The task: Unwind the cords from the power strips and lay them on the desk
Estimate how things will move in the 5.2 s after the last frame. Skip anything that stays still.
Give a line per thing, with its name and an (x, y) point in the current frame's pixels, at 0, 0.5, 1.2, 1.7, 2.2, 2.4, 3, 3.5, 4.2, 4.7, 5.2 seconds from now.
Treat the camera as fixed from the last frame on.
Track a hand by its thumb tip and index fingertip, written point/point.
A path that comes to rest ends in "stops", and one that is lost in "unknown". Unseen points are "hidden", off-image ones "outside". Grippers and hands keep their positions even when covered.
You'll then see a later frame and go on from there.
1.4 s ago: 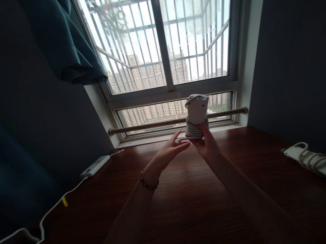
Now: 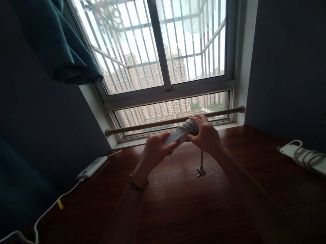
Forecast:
white power strip with blue sockets and gray cord: (181, 133) (178, 134) (178, 131) (177, 136) (175, 139) (174, 140) (173, 140) (174, 138) (178, 142) (181, 145) (189, 155)
left hand: (178, 142)/(176, 138) (174, 134)/(171, 135) (178, 150)/(179, 140) (179, 155)/(180, 146) (180, 150)/(180, 138) (180, 146)/(179, 140) (179, 148)/(179, 141) (186, 147)/(187, 134) (187, 148)/(183, 146) (189, 150)/(186, 148) (192, 170)/(187, 159)
right hand: (189, 134)/(191, 118) (186, 133)/(187, 123) (183, 134)/(179, 139) (183, 134)/(180, 139) (185, 130)/(183, 134) (183, 133)/(180, 136) (183, 130)/(179, 134) (172, 143)/(178, 132) (177, 134)/(183, 122) (182, 128)/(187, 126) (215, 110)/(220, 115)

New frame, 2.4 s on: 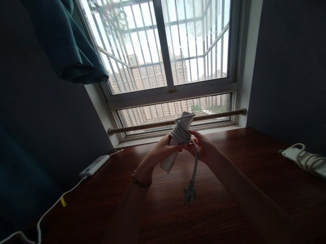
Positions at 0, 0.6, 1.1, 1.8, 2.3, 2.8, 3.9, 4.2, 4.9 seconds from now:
white power strip with blue sockets and gray cord: (179, 140) (178, 140) (179, 138) (183, 142) (187, 145) (193, 155) (168, 158) (157, 167) (157, 175)
left hand: (186, 146)/(184, 140) (184, 148)/(183, 141) (192, 147)/(192, 134) (192, 148)/(188, 146) (195, 150)/(191, 148) (196, 170)/(191, 159) unknown
right hand: (187, 133)/(185, 137) (187, 131)/(184, 134) (178, 143)/(183, 132) (183, 134)/(189, 122) (188, 128)/(192, 126) (220, 111)/(224, 116) (185, 133)/(190, 130) (178, 141)/(182, 140) (174, 148)/(179, 149)

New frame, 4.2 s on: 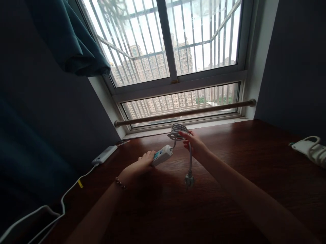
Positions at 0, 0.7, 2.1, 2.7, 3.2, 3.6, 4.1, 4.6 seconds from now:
white power strip with blue sockets and gray cord: (160, 157) (160, 165) (165, 168) (156, 162) (147, 163) (156, 168) (158, 166) (158, 168)
left hand: (157, 170)/(158, 156) (156, 177)/(157, 162) (180, 154)/(180, 135) (160, 130)/(160, 131) (149, 128)/(147, 129) (173, 140)/(169, 141) (173, 134)/(168, 140) (171, 133)/(167, 139)
right hand: (180, 132)/(184, 132) (176, 139)/(181, 140) (176, 147)/(181, 143) (180, 149)/(179, 150) (195, 137)/(195, 133) (189, 135)/(184, 129) (182, 140)/(177, 130) (177, 142)/(175, 141)

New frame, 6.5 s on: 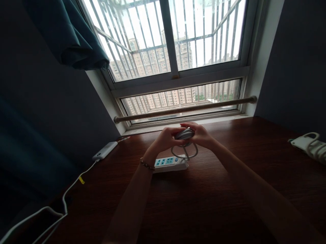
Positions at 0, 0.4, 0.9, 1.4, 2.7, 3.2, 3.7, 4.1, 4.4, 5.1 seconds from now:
white power strip with blue sockets and gray cord: (170, 163) (170, 165) (176, 165) (169, 165) (136, 162) (134, 161) (135, 158) (136, 156) (133, 155) (134, 152)
left hand: (186, 143)/(190, 132) (191, 149)/(195, 138) (198, 156)/(201, 145) (208, 166)/(210, 158) (157, 144)/(162, 141) (155, 147)/(155, 137) (145, 161)/(140, 152) (132, 163)/(133, 154) (142, 158)/(140, 149) (145, 151)/(139, 143)
right hand: (184, 141)/(181, 125) (190, 132)/(185, 131) (214, 110)/(213, 109) (248, 105)/(249, 104) (180, 150)/(178, 147) (167, 175)/(163, 175) (161, 162)/(162, 161) (155, 150)/(160, 149) (153, 149)/(156, 150) (261, 140)/(260, 136)

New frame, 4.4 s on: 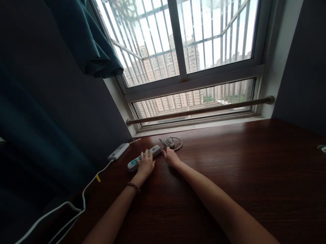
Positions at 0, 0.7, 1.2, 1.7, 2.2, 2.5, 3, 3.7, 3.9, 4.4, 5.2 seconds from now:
white power strip with red switch and white cord: (322, 148) (322, 148) outside outside outside outside (234, 99) (214, 114) (207, 109) (189, 99) (221, 109)
left hand: (153, 160)/(151, 151) (155, 153)/(149, 145) (173, 161)/(172, 150) (174, 162)/(176, 152) (179, 160)/(179, 150) (203, 133)/(205, 128) (189, 122)/(193, 123) (220, 123)/(214, 125) (206, 111)/(207, 117) (188, 112)/(184, 109) (219, 133)/(208, 116)
right hand: (163, 151)/(166, 152) (283, 146)/(282, 141) outside outside outside outside (234, 99)/(224, 100) (216, 111)/(209, 117) (210, 116)/(204, 119) (200, 117)/(204, 120) (225, 105)/(226, 107)

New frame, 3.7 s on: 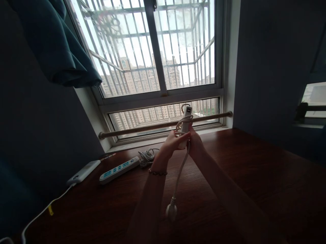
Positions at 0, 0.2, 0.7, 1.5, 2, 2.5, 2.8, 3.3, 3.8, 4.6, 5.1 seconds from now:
white power strip with red switch and white cord: (185, 126) (180, 122) (165, 115) (189, 122) (183, 128) (179, 131) (178, 138) (179, 145) (174, 160) (182, 158) (179, 155)
left hand: (190, 133)/(187, 135) (179, 124)/(181, 129) (165, 125)/(162, 122) (189, 141)/(182, 128) (186, 141)/(180, 128) (182, 146)/(182, 134) (183, 149)/(175, 125) (184, 143)/(184, 133) (186, 145)/(181, 127) (184, 143)/(186, 133) (178, 135)/(177, 130)
right hand: (188, 124)/(183, 128) (183, 128)/(179, 131) (173, 129)/(178, 131) (192, 119)/(194, 121) (186, 123)/(188, 125) (174, 143)/(173, 135) (183, 130)/(186, 126) (179, 133)/(189, 117) (178, 131)/(189, 117) (180, 126)/(186, 122) (171, 138)/(180, 124)

